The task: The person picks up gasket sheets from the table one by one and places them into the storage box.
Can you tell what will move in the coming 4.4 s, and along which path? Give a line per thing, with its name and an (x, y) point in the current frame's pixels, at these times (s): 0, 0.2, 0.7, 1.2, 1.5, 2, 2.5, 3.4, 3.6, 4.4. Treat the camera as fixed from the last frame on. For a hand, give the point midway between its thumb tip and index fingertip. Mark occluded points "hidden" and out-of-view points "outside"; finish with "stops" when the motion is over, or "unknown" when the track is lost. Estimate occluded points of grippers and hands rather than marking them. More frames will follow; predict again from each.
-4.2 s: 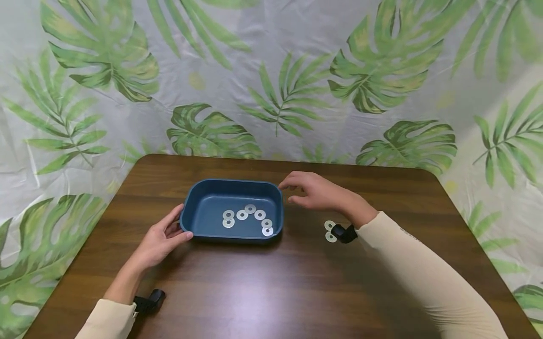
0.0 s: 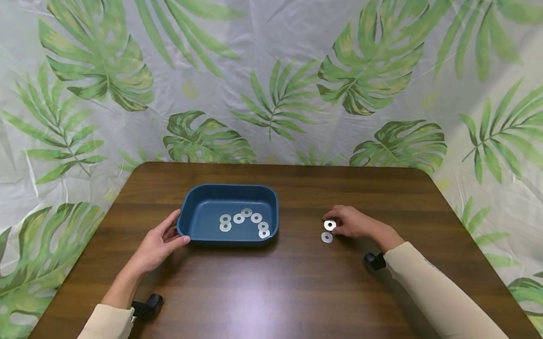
silver ring gasket: (329, 225) (329, 224) (325, 214) (317, 207) (309, 206) (291, 207) (270, 202) (241, 192) (239, 194) (231, 215)
right hand: (330, 225) (329, 223) (326, 214) (318, 208) (309, 208) (291, 210) (270, 204) (242, 195) (241, 196) (230, 195)

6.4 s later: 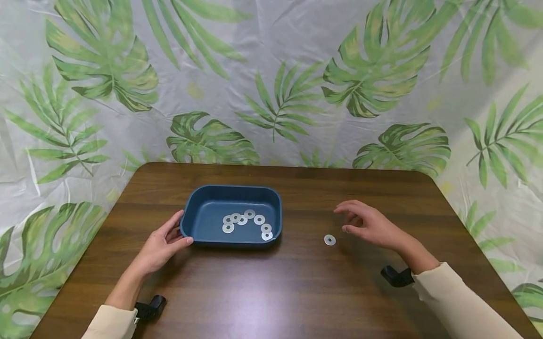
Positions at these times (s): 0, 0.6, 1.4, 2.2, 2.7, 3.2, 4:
silver ring gasket: (330, 240) (330, 240) (329, 239) (329, 238) (331, 240) (329, 237) (329, 220)
right hand: (341, 221) (338, 235) (332, 238) (330, 237) (330, 239) (328, 237) (331, 221)

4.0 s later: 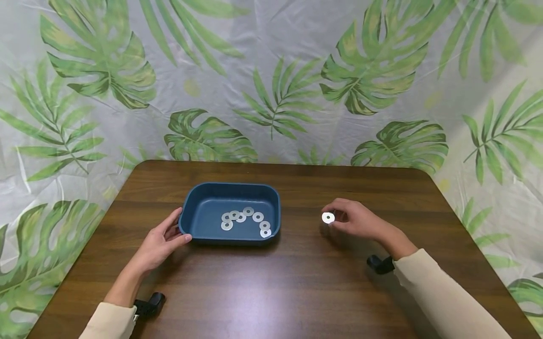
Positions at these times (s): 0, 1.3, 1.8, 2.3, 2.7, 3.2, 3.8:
silver ring gasket: (327, 218) (288, 201) (271, 193) (255, 195) (237, 197) (235, 202) (241, 219)
right hand: (329, 218) (289, 202) (272, 196) (256, 196) (240, 199) (237, 204) (252, 201)

